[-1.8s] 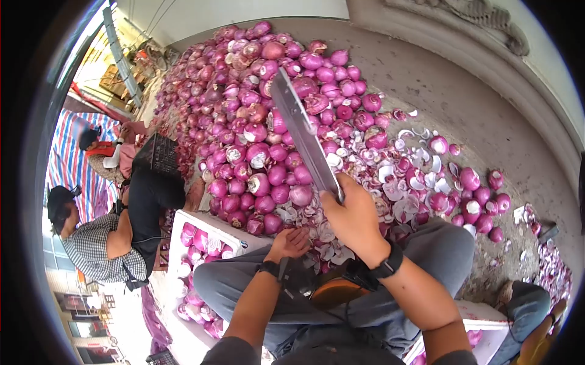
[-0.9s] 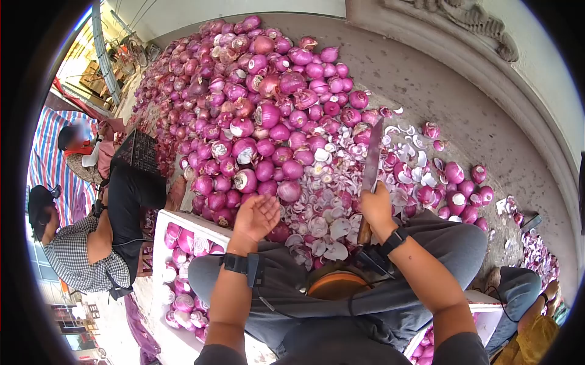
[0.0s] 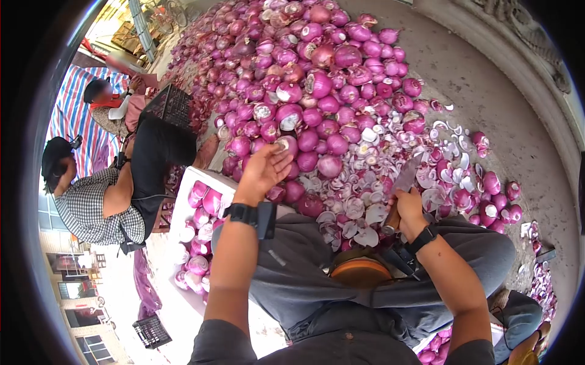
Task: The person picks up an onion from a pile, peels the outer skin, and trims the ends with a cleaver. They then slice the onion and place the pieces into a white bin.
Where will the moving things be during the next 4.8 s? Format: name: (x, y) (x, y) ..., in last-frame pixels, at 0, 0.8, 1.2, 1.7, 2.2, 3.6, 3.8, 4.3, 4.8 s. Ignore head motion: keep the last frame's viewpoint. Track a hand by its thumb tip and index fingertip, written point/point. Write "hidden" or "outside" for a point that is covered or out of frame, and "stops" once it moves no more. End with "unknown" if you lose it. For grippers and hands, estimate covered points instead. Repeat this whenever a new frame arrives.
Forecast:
steel cleaver with wooden handle: (406, 179) (396, 187) (397, 181) (398, 187) (410, 118) (312, 208) (313, 213) (318, 216) (337, 204)
medium red onion: hidden hidden hidden hidden (345, 149) (338, 161) (337, 162) (338, 166) (332, 165)
left hand: (276, 146)/(283, 148) (304, 187)/(291, 187) (286, 186)/(275, 182) (302, 183)/(285, 176) (331, 142)/(347, 135) (349, 180)/(330, 144) (349, 184)/(332, 145) (349, 187)/(335, 147) (340, 183)/(331, 149)
right hand: (396, 188)/(397, 188) (391, 194)/(393, 194) (392, 192)/(396, 190) (389, 197)/(388, 201) (399, 169)/(401, 164) (381, 216)/(369, 185) (379, 216)/(370, 184) (379, 218)/(375, 181) (394, 204)/(390, 169)

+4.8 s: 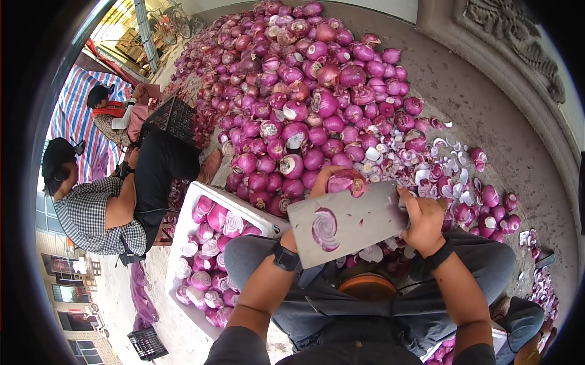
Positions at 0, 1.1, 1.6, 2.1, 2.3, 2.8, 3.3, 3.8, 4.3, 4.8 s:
steel cleaver with wooden handle: (349, 222) (342, 231) (396, 162) (329, 213) (318, 233) (316, 239) (324, 237) (349, 220) (368, 209) (344, 233)
medium red onion: (346, 184) (358, 190) (357, 196) (346, 177) (345, 185) (343, 185) (344, 185) (343, 183) (342, 178) (358, 192)
left hand: (353, 201)/(344, 169) (363, 201)/(352, 177) (374, 223)/(356, 175) (350, 204)/(338, 173) (355, 197)/(335, 167) (359, 200)/(333, 167) (357, 197)/(335, 170) (354, 194)/(337, 170) (353, 200)/(341, 172) (366, 207)/(356, 181)
right hand: (403, 220)/(400, 188) (401, 227)/(396, 191) (410, 204)/(413, 192) (397, 225)/(389, 195) (386, 235)/(373, 206) (381, 236)/(368, 207) (385, 231)/(376, 201) (404, 220)/(398, 190) (417, 217)/(413, 187) (401, 230)/(395, 201)

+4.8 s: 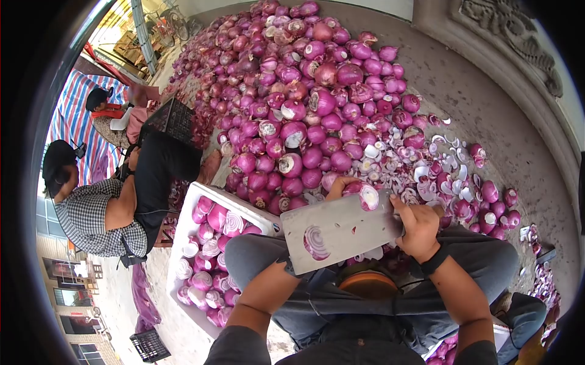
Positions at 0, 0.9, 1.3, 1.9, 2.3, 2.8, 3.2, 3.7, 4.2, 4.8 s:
steel cleaver with wooden handle: (343, 229) (401, 163) (417, 153) (398, 132) (377, 133) (380, 145) (353, 177) (333, 225) (344, 224) (403, 168)
medium red onion: (356, 189) (354, 196) (351, 190) (347, 180) (343, 181) (353, 183) (351, 198) (347, 185) (344, 184) (349, 203)
left hand: (364, 203)/(354, 178) (369, 219)/(352, 175) (365, 214)/(349, 168) (339, 179)/(343, 171) (345, 186)/(346, 168) (347, 190)/(350, 173) (346, 195)/(348, 174) (352, 195)/(343, 174) (354, 199)/(345, 172) (356, 231)/(359, 180)
right hand: (400, 226)/(393, 196) (424, 203)/(426, 189) (409, 197)/(411, 193) (395, 190)/(395, 183) (396, 192)/(396, 180) (400, 195)/(402, 183) (403, 214)/(402, 190) (395, 230)/(388, 202) (393, 219)/(394, 192) (424, 202)/(426, 187)

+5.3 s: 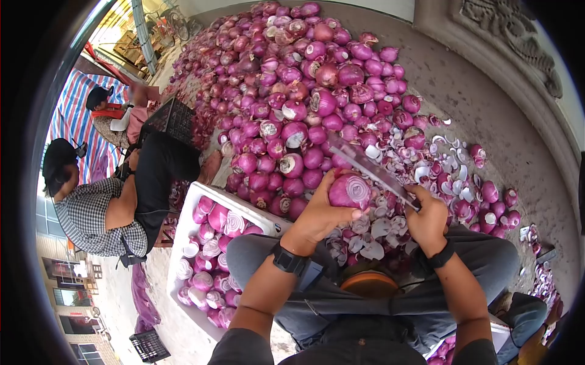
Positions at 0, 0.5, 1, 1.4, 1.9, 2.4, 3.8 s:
steel cleaver with wooden handle: (373, 171) (326, 231) (336, 224) (363, 213) (411, 165) (422, 140) (533, 167)
medium red onion: (349, 193) (343, 182) (340, 182) (347, 185) (363, 203) (380, 214) (500, 206)
left hand: (361, 217)/(355, 172) (329, 170)/(337, 172) (343, 188)/(339, 167) (351, 213)/(346, 177) (366, 221)/(372, 185) (380, 199)/(387, 198) (495, 201)/(497, 209)
right hand: (410, 205)/(410, 189) (391, 232)/(382, 203) (394, 223)/(387, 195) (409, 215)/(407, 191) (425, 208)/(426, 199) (424, 211)/(422, 196) (524, 202)/(528, 185)

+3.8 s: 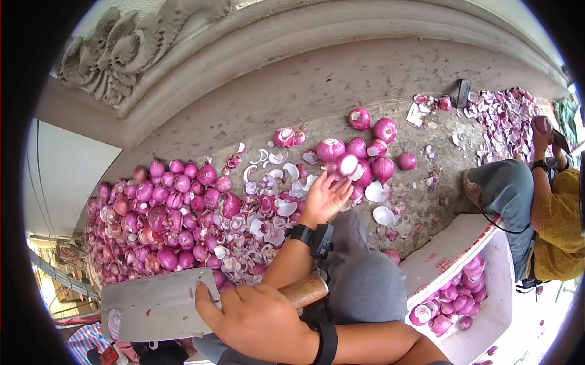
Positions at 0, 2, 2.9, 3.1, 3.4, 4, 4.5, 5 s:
steel cleaver with wooden handle: (169, 306) (188, 286) (188, 288) (184, 294) (172, 299) (171, 286) (200, 352) (214, 360)
large red onion: hidden (260, 313) (218, 313) (194, 330) (178, 347) (187, 324) (183, 317) (192, 325)
left hand: (325, 175)/(339, 174) (267, 321)/(256, 314) (213, 318)/(214, 304) (183, 341)/(189, 317) (163, 357)/(168, 332) (177, 330)/(182, 310) (174, 319)/(195, 313) (175, 325)/(188, 311)
right hand: (222, 313)/(210, 288) (221, 312)/(223, 311) (224, 317)/(224, 312) (225, 322)/(225, 319) (217, 326)/(217, 323) (207, 307)/(207, 297) (226, 332)/(194, 327) (238, 339)/(207, 333)

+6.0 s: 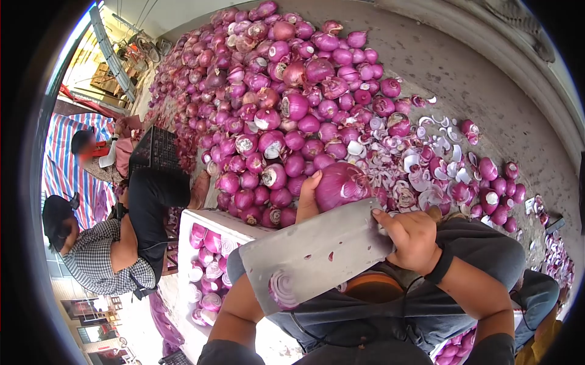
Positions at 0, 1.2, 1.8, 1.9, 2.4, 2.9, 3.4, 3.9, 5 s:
steel cleaver with wooden handle: (320, 254) (341, 247) (380, 174) (406, 160) (355, 194) (319, 258) (330, 240) (386, 178) (326, 247)
large red onion: (343, 188) (361, 197) (349, 216) (349, 222) (346, 214) (342, 191) (335, 189) (345, 205) (337, 187)
left hand: (318, 173)/(352, 172) (334, 184)/(374, 196) (325, 187)/(370, 194) (324, 189)/(371, 193) (315, 176)/(355, 179) (317, 171)/(350, 171) (310, 173)/(338, 172) (311, 174)/(362, 182) (309, 167)/(339, 166)
right hand: (390, 242)/(376, 212) (404, 235)/(401, 202) (424, 208)/(425, 183) (426, 203)/(431, 189) (413, 226)/(406, 193) (389, 253)/(370, 222) (400, 239)/(383, 205) (422, 217)/(418, 190) (394, 239)/(377, 209)

